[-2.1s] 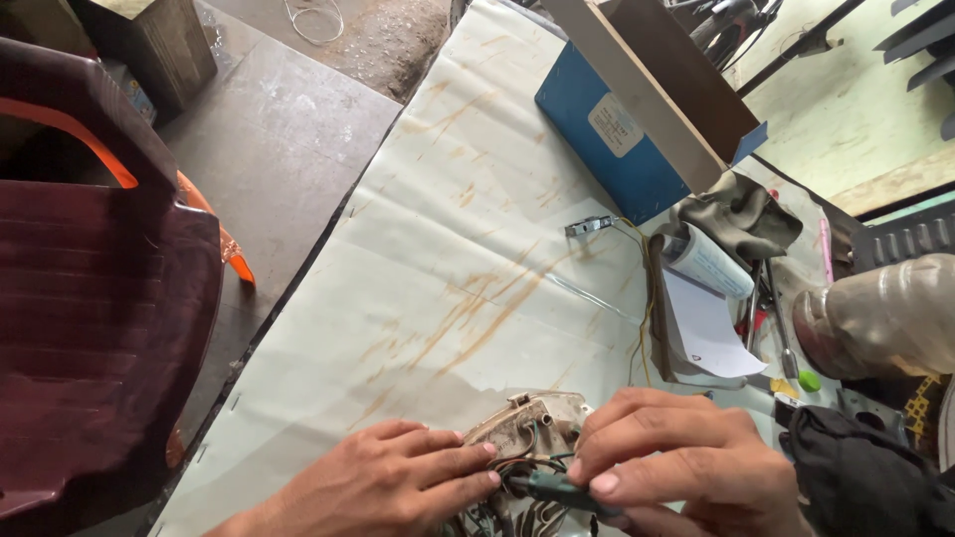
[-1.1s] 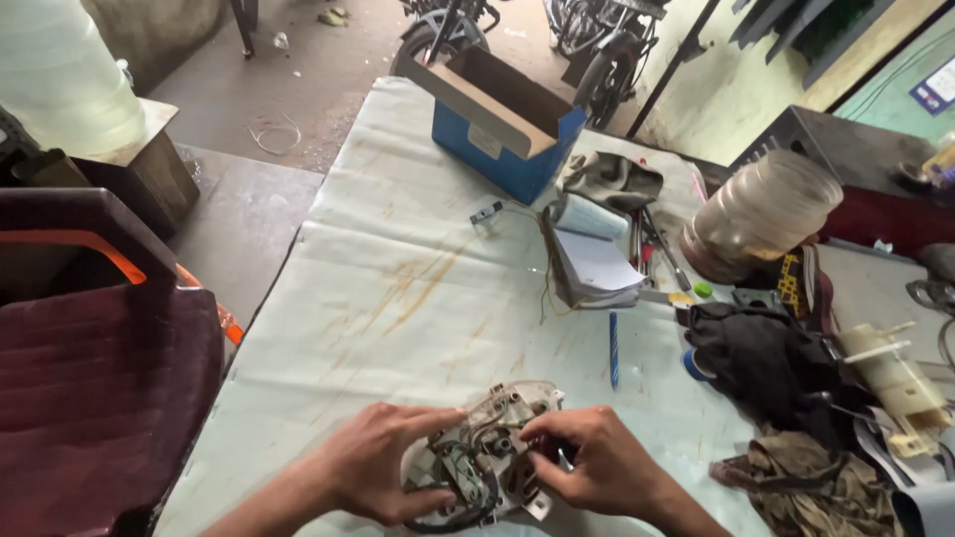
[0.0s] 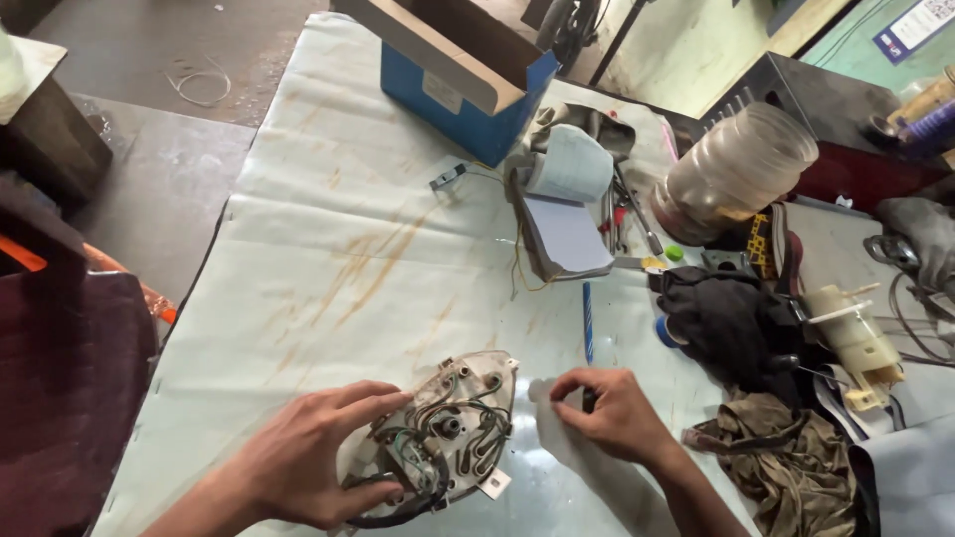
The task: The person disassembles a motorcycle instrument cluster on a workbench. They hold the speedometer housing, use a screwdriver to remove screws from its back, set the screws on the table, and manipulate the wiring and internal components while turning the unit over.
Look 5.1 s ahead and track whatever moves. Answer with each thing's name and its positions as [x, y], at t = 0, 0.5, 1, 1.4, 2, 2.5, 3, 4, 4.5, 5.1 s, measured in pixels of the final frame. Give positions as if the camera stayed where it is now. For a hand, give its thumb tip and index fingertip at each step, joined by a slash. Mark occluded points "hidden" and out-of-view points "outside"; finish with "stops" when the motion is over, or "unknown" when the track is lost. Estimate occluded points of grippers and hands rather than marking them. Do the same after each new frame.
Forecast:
motorcycle instrument cluster: [442, 436] [439, 432] [414, 443] [413, 445] [425, 437] [453, 426] [468, 424] [476, 444] [465, 455] [437, 440]
green-handled screwdriver: [588, 400] [584, 410] [578, 423] [598, 462] [616, 498] [490, 488] [472, 486] [472, 479] [585, 463] [478, 372]
left hand: [391, 492]/[408, 395] [392, 487]/[406, 388] [390, 489]/[407, 389] [387, 497]/[403, 391] [393, 515]/[415, 390] [407, 499]/[432, 422] [421, 499]/[439, 429] [428, 501]/[442, 421] [422, 501]/[437, 391] [342, 312]/[319, 271]
right hand: [559, 401]/[556, 394] [559, 397]/[565, 385] [444, 435]/[444, 420] [475, 440]/[467, 417] [647, 496]/[639, 480] [532, 528]/[530, 505] [479, 500]/[489, 484] [485, 501]/[493, 492] [585, 470]/[614, 427] [469, 389]/[488, 325]

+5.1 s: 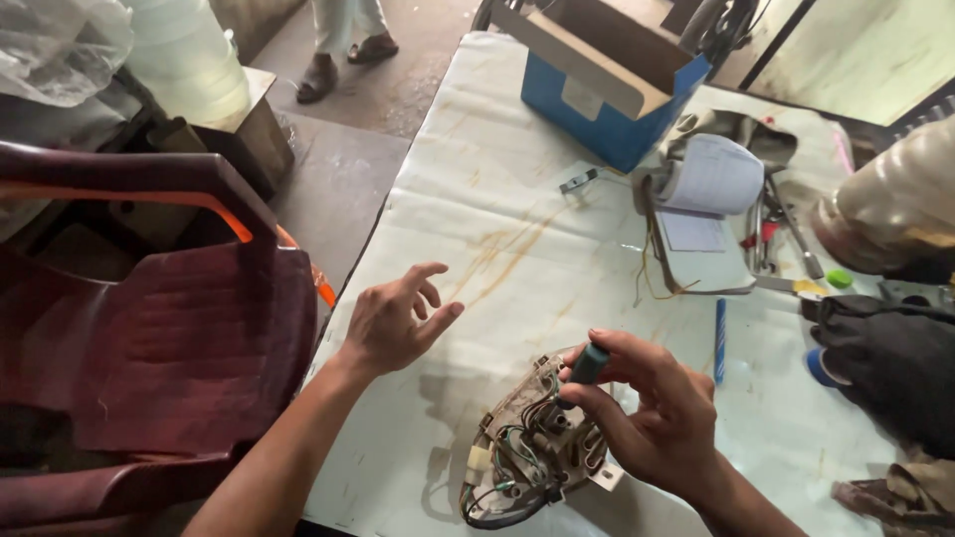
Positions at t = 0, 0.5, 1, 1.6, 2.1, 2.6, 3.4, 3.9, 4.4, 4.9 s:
motorcycle instrument cluster: [537, 440] [537, 440] [537, 440] [537, 440] [537, 440] [537, 440] [537, 440] [563, 463] [573, 490] [567, 475]
green-handled screwdriver: [582, 373] [573, 373] [563, 383] [567, 400] [558, 396] [663, 407] [752, 502] outside outside [650, 533]
left hand: [458, 307]/[442, 269] [458, 309]/[441, 272] [456, 309]/[440, 272] [454, 309]/[438, 271] [456, 309]/[439, 271] [457, 308]/[440, 273] [471, 337]/[457, 295] [543, 498]/[560, 382] [508, 528]/[581, 417] [515, 511]/[580, 415]
right hand: [571, 389]/[596, 329] [563, 390]/[584, 334] [571, 400]/[578, 335] [565, 424]/[572, 373] [579, 403]/[566, 368] [703, 418]/[725, 364] [717, 484]/[705, 467] outside outside [816, 519]/outside

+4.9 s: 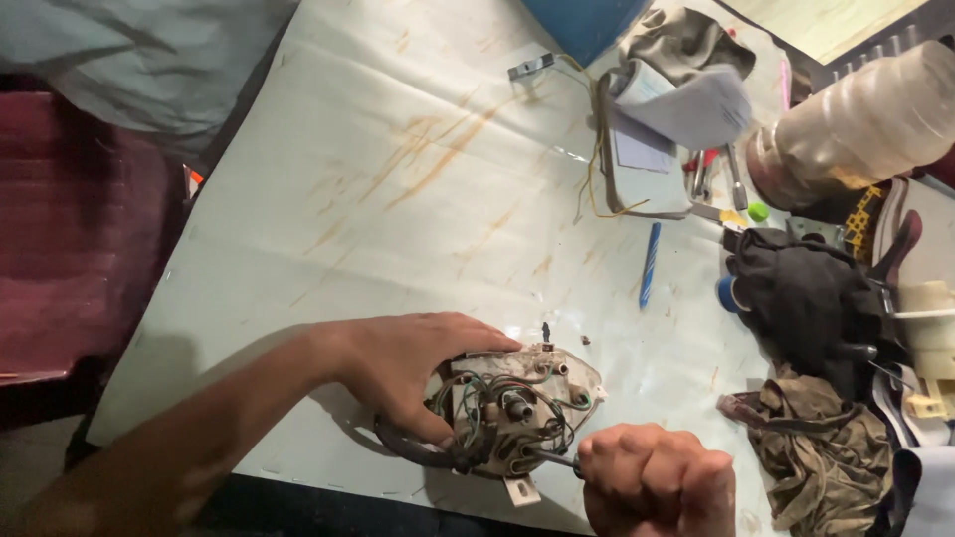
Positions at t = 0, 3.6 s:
motorcycle instrument cluster: [500, 410] [485, 360]
green-handled screwdriver: [573, 464] [607, 483]
left hand: [437, 438]/[513, 342] [460, 419]/[512, 329]
right hand: [735, 460]/[667, 508] [658, 498]/[665, 488]

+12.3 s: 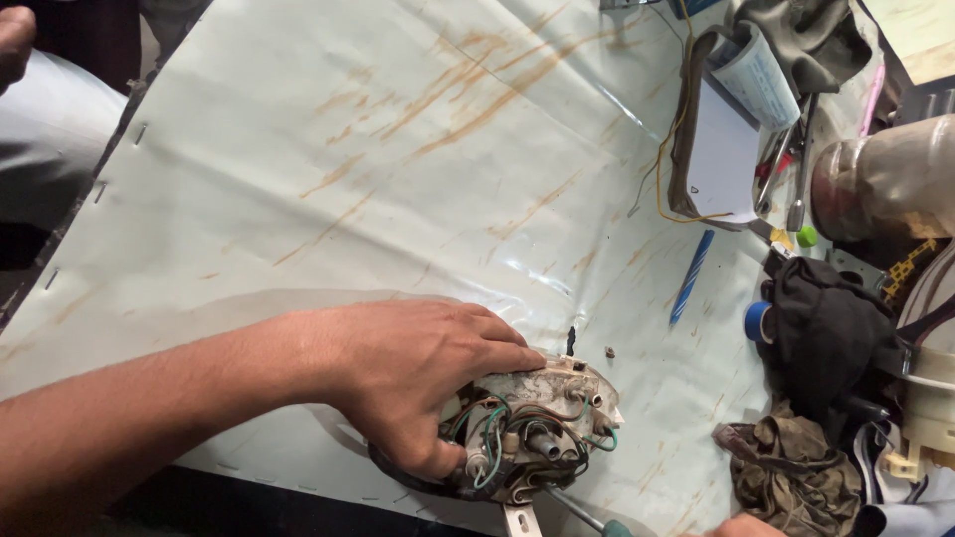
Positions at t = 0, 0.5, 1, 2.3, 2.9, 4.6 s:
motorcycle instrument cluster: [515, 430] [523, 440] [512, 459] [528, 471] [555, 522] [518, 459]
green-handled screwdriver: hidden hidden hidden hidden [647, 471] outside
left hand: [448, 458]/[526, 357] [444, 468]/[532, 363] [439, 486]/[530, 371] outside/[470, 479] outside/[521, 504] [440, 480]/[530, 366]

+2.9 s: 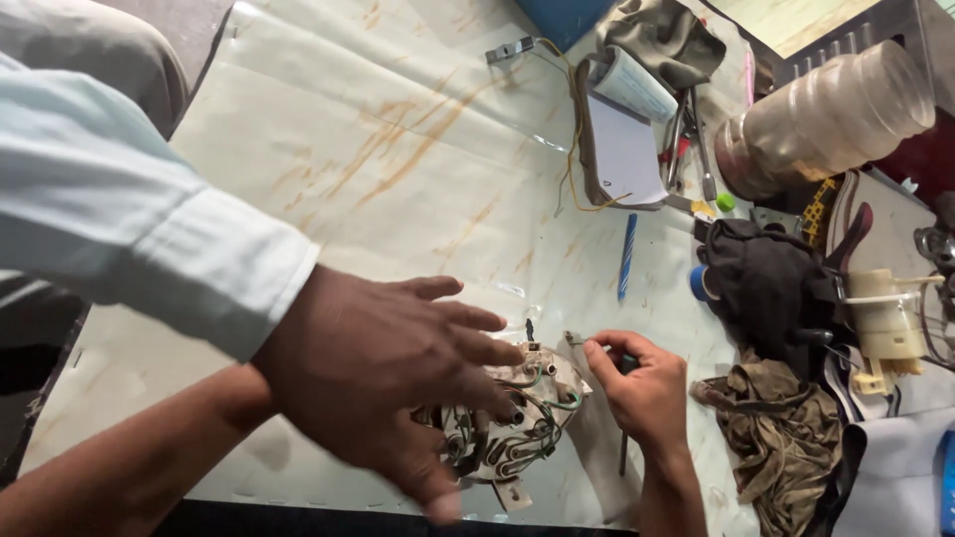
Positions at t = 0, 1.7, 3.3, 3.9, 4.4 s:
motorcycle instrument cluster: [515, 418] [498, 407] [493, 403] [485, 410] [485, 414]
green-handled screwdriver: [625, 403] [577, 484] hidden hidden [573, 490]
left hand: [426, 509]/[493, 420] [437, 437]/[492, 335] [438, 437]/[487, 338] [475, 406]/[493, 336] [472, 370]/[497, 351]
right hand: [592, 348]/[594, 343] [707, 515]/[690, 528] unknown

